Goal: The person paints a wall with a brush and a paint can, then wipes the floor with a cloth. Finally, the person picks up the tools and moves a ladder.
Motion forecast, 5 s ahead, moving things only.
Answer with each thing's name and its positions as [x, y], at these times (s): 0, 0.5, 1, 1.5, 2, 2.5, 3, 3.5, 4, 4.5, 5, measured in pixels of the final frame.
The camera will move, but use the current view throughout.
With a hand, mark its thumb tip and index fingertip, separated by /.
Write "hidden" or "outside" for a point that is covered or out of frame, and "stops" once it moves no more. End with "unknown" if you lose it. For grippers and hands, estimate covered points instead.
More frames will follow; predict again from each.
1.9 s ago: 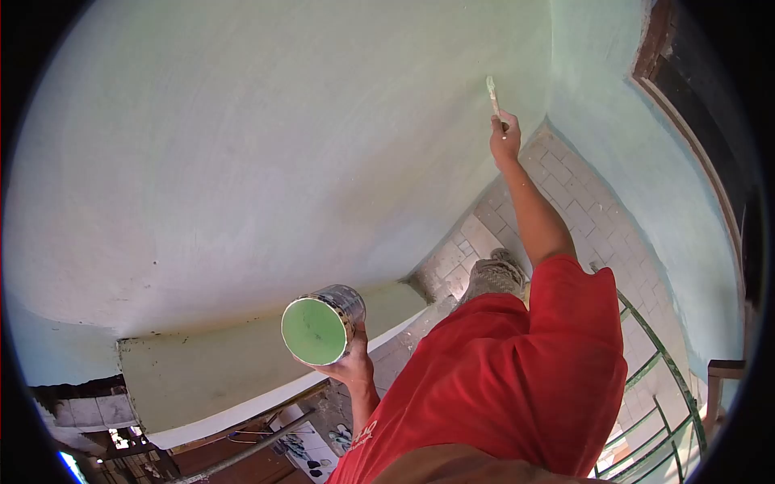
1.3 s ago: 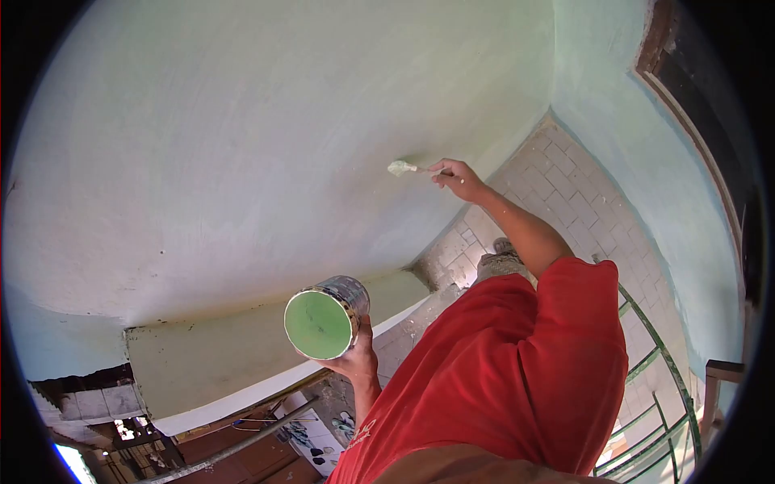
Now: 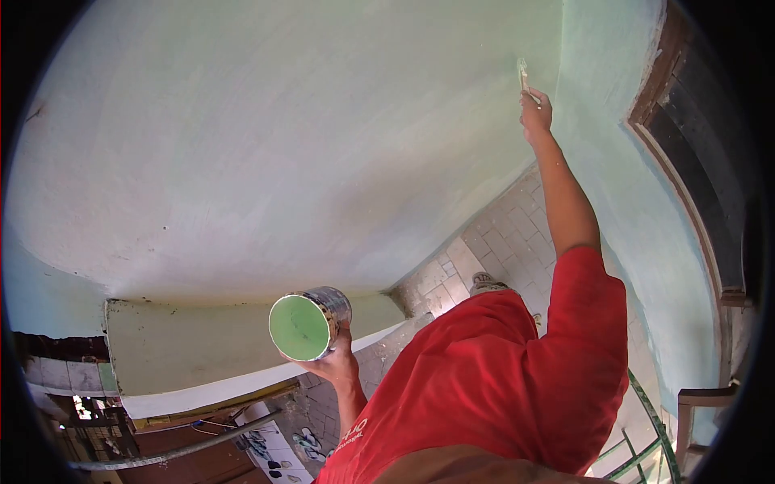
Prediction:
patterned can of green paint: [310, 323] [312, 292] [313, 297] [327, 282] [332, 286] [318, 300] [315, 352] [366, 294] [414, 193] [428, 187] [420, 208]
wooden paintbrush with red tip: [524, 81] [319, 244] [506, 108] [350, 233] [513, 108] [364, 274] [478, 242] [571, 144] [484, 101] [530, 66] [433, 144]
left hand: [345, 322]/[284, 325] [356, 296]/[300, 284] [351, 299]/[288, 296] [370, 290]/[309, 274] [372, 293]/[304, 282] [360, 304]/[292, 297] [345, 357]/[292, 349] [401, 301]/[335, 288] [459, 210]/[399, 191] [472, 201]/[411, 186] [463, 221]/[405, 204]
right hand: [521, 93]/[526, 90] [335, 261]/[334, 246] [504, 122]/[508, 117] [366, 247]/[361, 237] [509, 119]/[513, 117] [361, 285]/[360, 276] [482, 250]/[481, 248] [572, 146]/[569, 144] [484, 115]/[485, 111] [543, 73]/[538, 72] [439, 157]/[438, 155]

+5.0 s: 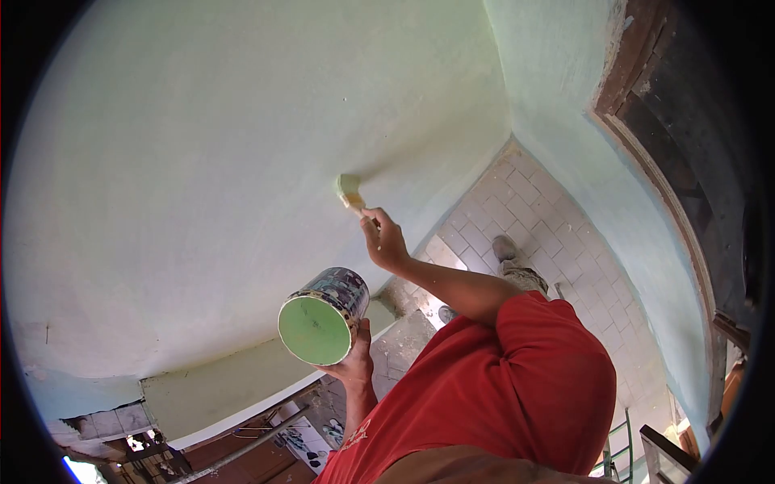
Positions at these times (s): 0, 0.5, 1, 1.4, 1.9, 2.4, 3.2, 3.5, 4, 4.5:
patterned can of green paint: [323, 317] [317, 328] [317, 319] [317, 326] [320, 341] [297, 382] [322, 348] [326, 334] [327, 329] [328, 323]
wooden paintbrush with red tip: [357, 204] [482, 64] [344, 246] [494, 88] [349, 274] [450, 259] [405, 206] [363, 264] [428, 192] [416, 206]
left hand: [366, 321]/[312, 313] [356, 329]/[300, 328] [356, 320]/[307, 316] [354, 327]/[308, 322] [357, 342]/[312, 336] [322, 383]/[281, 381] [349, 355]/[314, 345] [357, 346]/[319, 332] unknown
right hand: [364, 221]/[366, 213] [492, 76]/[487, 73] [357, 260]/[357, 253] [503, 100]/[501, 96] [358, 284]/[358, 275] [453, 267]/[455, 263] [406, 219]/[408, 211] [375, 269]/[371, 264] [427, 203]/[429, 199] [429, 209]/[427, 208]

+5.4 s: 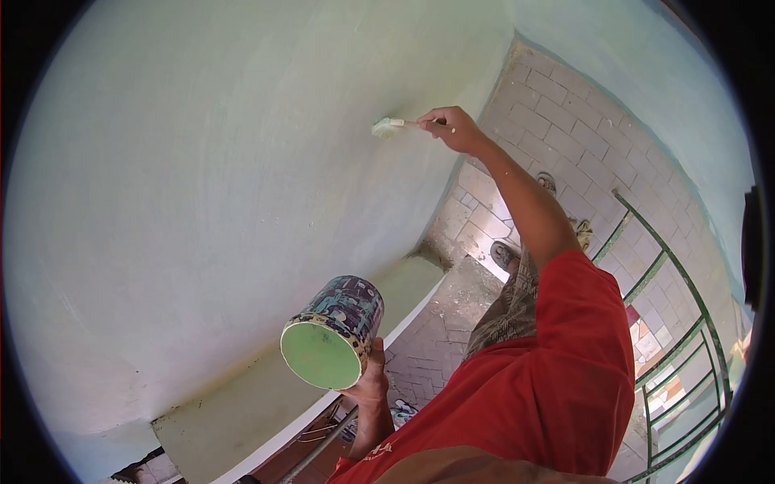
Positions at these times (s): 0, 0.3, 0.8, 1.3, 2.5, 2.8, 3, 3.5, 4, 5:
patterned can of green paint: [332, 333] [331, 341] [332, 348] [330, 347] [327, 357] [328, 359] [328, 355] [328, 360] [317, 371] [294, 354]
wooden paintbrush with red tip: [400, 123] [412, 99] [374, 181] [388, 169] [370, 229] [489, 54] [424, 127] [439, 134] [603, 195] [480, 318]
left hand: [379, 341]/[320, 332] [376, 348]/[322, 339] [377, 354]/[321, 346] [371, 352]/[322, 344] [364, 358]/[315, 357] [362, 359]/[319, 359] [364, 356]/[318, 356] [364, 355]/[316, 359] [355, 377]/[293, 367] [327, 377]/[269, 337]
right hand: [422, 125]/[419, 125] [417, 113]/[420, 111] [393, 180]/[393, 178] [391, 187]/[393, 184] [386, 236]/[386, 231] [482, 71]/[483, 71] [426, 144]/[430, 141] [454, 145]/[457, 142] [602, 215]/[606, 209] [497, 337]/[509, 323]

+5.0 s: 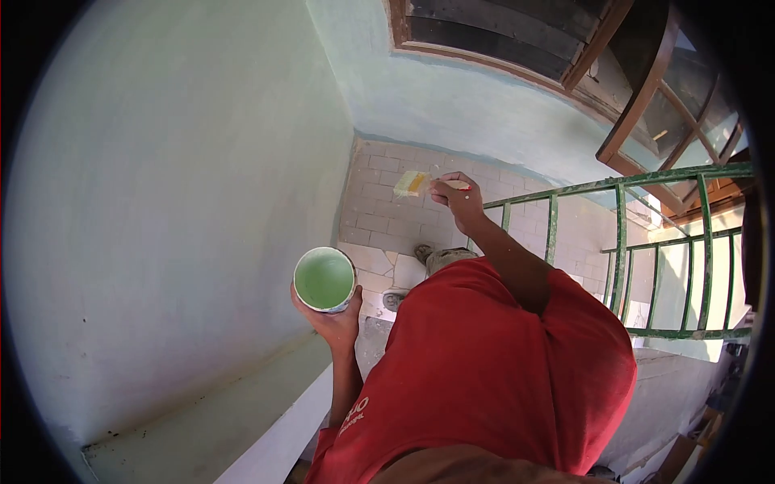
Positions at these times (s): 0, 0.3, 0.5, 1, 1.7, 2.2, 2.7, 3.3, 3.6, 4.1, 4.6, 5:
patterned can of green paint: [325, 280] [324, 276] [326, 281] [326, 308] [285, 351] [272, 345] [260, 350] [275, 361] [281, 362] [268, 354] [270, 346] [263, 340]
wooden paintbrush with red tip: [426, 183] [365, 167] [346, 172] [319, 195] [316, 342] [295, 334] [283, 342] [288, 339] [290, 324] [264, 309] [260, 310] [248, 296]
left hand: [359, 288]/[297, 277] [354, 283]/[288, 284] [361, 284]/[295, 290] [361, 299]/[301, 333] [321, 316]/[255, 399] [306, 311]/[247, 381] [297, 314]/[240, 386] [305, 337]/[247, 386] [311, 346]/[255, 388] [301, 344]/[241, 381] [301, 328]/[244, 367] [298, 323]/[239, 361]
right hand: [438, 178]/[439, 178] [397, 150]/[401, 152] [379, 144]/[380, 147] [333, 129]/[323, 144] [359, 310]/[335, 326] [324, 320]/[301, 338] [302, 336]/[280, 346] [297, 318]/[291, 314] [311, 300]/[305, 290] [275, 264]/[283, 273] [274, 244]/[270, 264] [269, 261]/[269, 260]

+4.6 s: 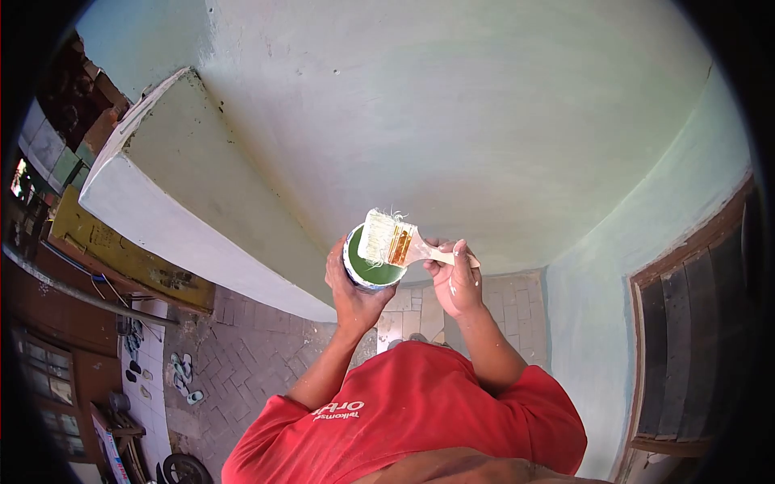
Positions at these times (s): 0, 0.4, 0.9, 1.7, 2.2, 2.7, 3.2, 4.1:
patterned can of green paint: [374, 258] [378, 251] [351, 246] [301, 290] [304, 296] [311, 298] [302, 297] [329, 308]
wooden paintbrush with red tip: [404, 246] [411, 232] [395, 220] [401, 114] [283, 114] [409, 100] [303, 114] [331, 126]
left hand: [395, 280]/[350, 240] [399, 277]/[353, 234] [367, 277]/[332, 225] [318, 314]/[284, 274] [321, 319]/[287, 282] [325, 322]/[293, 283] [319, 319]/[281, 283] [340, 329]/[310, 293]
right hand: [461, 245]/[443, 245] [445, 243]/[445, 243] [425, 229]/[416, 230] [399, 138]/[414, 135] [290, 130]/[301, 120] [401, 116]/[404, 106] [312, 129]/[313, 119] [340, 140]/[342, 132]

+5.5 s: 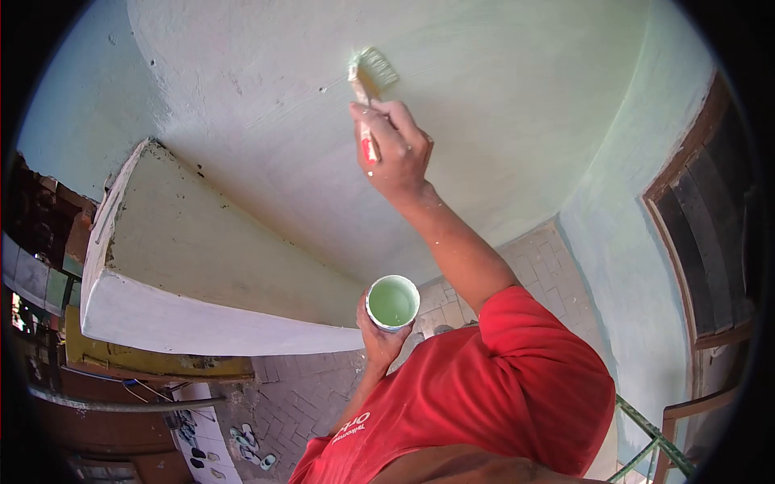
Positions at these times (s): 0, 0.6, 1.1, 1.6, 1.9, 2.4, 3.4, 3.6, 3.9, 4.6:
patterned can of green paint: [392, 304] [379, 312] [391, 314] [380, 321] [382, 322] [374, 325] [385, 329] [389, 327] [383, 329] [385, 322]
wooden paintbrush with red tip: [364, 92] [562, 60] [298, 214] [427, 139] [288, 224] [415, 162] [304, 238] [324, 223] [481, 155] [487, 138]
left hand: [412, 321]/[368, 293] [400, 329]/[355, 304] [410, 332]/[371, 304] [399, 338]/[358, 312] [400, 338]/[360, 311] [394, 341]/[352, 317] [403, 343]/[366, 318] [405, 343]/[368, 318] [400, 343]/[361, 319] [405, 337]/[367, 310]
right hand: [362, 119]/[358, 108] [559, 64]/[562, 61] [309, 231]/[304, 225] [424, 156]/[422, 147] [301, 238]/[295, 231] [412, 179]/[410, 171] [320, 249]/[312, 243] [341, 234]/[337, 226] [480, 170]/[482, 163] [496, 150]/[499, 144]

